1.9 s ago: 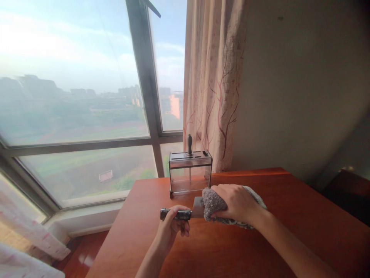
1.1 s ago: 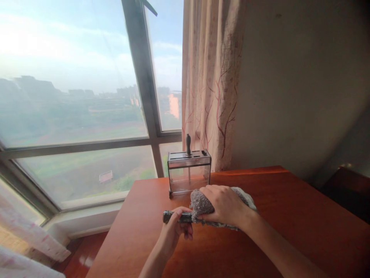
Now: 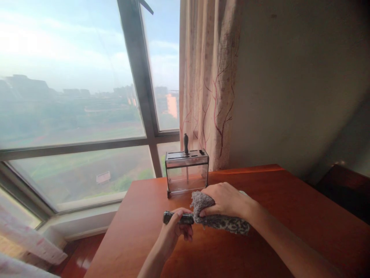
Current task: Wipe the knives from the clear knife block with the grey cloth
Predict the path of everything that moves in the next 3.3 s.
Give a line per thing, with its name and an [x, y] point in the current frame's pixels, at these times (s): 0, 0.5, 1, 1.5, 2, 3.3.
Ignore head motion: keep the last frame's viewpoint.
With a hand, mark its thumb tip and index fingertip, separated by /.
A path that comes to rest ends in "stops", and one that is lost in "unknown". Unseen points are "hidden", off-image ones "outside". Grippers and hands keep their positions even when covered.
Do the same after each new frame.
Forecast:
cleaver with dark handle: [193, 217] [193, 208] [194, 216] [190, 219] [195, 204] [192, 197]
fluffy grey cloth: [214, 215] [216, 207] [215, 205] [213, 209] [235, 205] [232, 207]
left hand: [182, 210]/[191, 215] [175, 207]/[185, 211] [179, 209]/[189, 213] [182, 211]/[190, 215] [172, 207]/[182, 209] [169, 204]/[179, 205]
right hand: [200, 214]/[205, 202] [206, 209]/[205, 194] [202, 220]/[202, 194] [198, 224]/[201, 197] [224, 205]/[221, 186] [228, 190]/[225, 181]

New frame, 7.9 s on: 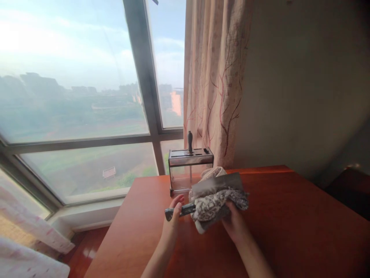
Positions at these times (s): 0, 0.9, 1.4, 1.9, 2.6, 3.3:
cleaver with dark handle: [205, 189] [213, 197] [209, 189] [198, 195] [183, 208] [201, 193]
fluffy grey cloth: [215, 203] [204, 210] hidden hidden [213, 202] [231, 208]
left hand: [181, 203]/[182, 197] [196, 210]/[191, 197] [186, 205]/[192, 204] [176, 201]/[182, 203] [180, 202]/[186, 204] [177, 200]/[182, 202]
right hand: [224, 200]/[225, 194] [214, 209]/[209, 205] unknown

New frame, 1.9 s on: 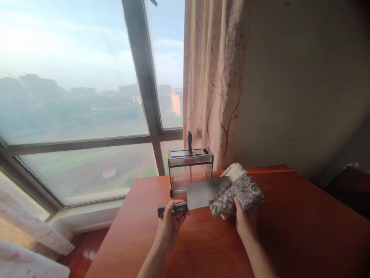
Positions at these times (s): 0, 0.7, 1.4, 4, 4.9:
cleaver with dark handle: [198, 195] [183, 208] [201, 193] [215, 191] [204, 192]
fluffy grey cloth: hidden [213, 202] [231, 208] hidden [198, 205]
left hand: [176, 201]/[182, 203] [180, 203]/[186, 204] [177, 201]/[182, 202] [192, 211]/[194, 202] [180, 203]/[180, 193]

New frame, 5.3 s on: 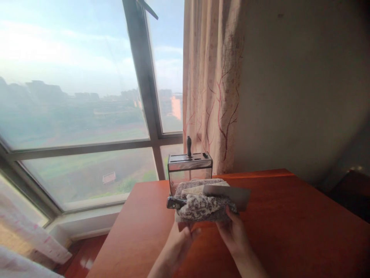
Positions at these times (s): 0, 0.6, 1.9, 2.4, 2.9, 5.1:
cleaver with dark handle: [212, 191] [185, 199] [188, 229] [178, 219] [181, 226] [187, 215]
fluffy grey cloth: [201, 205] [166, 211] [162, 214] [167, 212] [163, 215] [150, 217]
left hand: [189, 227]/[191, 203] [167, 210]/[167, 200] [159, 206]/[162, 202] [161, 206]/[167, 205] [162, 207]/[167, 203] [145, 211]/[148, 205]
right hand: [226, 205]/[226, 197] [200, 226]/[194, 215] [193, 240]/[192, 243] [194, 234]/[186, 226] [194, 241]/[187, 238] [217, 214]/[223, 224]

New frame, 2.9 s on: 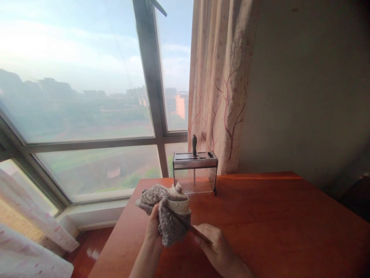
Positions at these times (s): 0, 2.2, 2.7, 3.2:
cleaver with dark handle: [185, 223] [191, 213] [189, 211] [184, 210]
fluffy grey cloth: [168, 212] [155, 213] [154, 211] [153, 209]
left hand: [167, 203]/[171, 200] [150, 206]/[153, 201] unknown
right hand: [197, 239]/[190, 235] [221, 213]/[227, 224] [219, 215]/[216, 224] [206, 227]/[202, 233]

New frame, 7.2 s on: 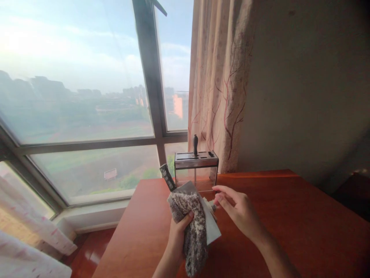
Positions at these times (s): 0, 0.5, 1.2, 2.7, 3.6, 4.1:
cleaver with dark handle: [187, 190] [197, 194] [193, 135] [186, 153] [185, 168] [185, 168]
fluffy grey cloth: [193, 225] [206, 229] [195, 223] [195, 223] [194, 223] [189, 219]
left hand: [195, 212]/[194, 205] [210, 225]/[208, 211] [193, 208]/[193, 205] [192, 207]/[194, 204] [191, 206]/[192, 203] [181, 203]/[190, 200]
right hand: [219, 196]/[213, 191] [188, 179]/[188, 159] [183, 101]/[187, 73] [174, 133]/[178, 116] [187, 131]/[188, 126] [194, 146]/[194, 133]

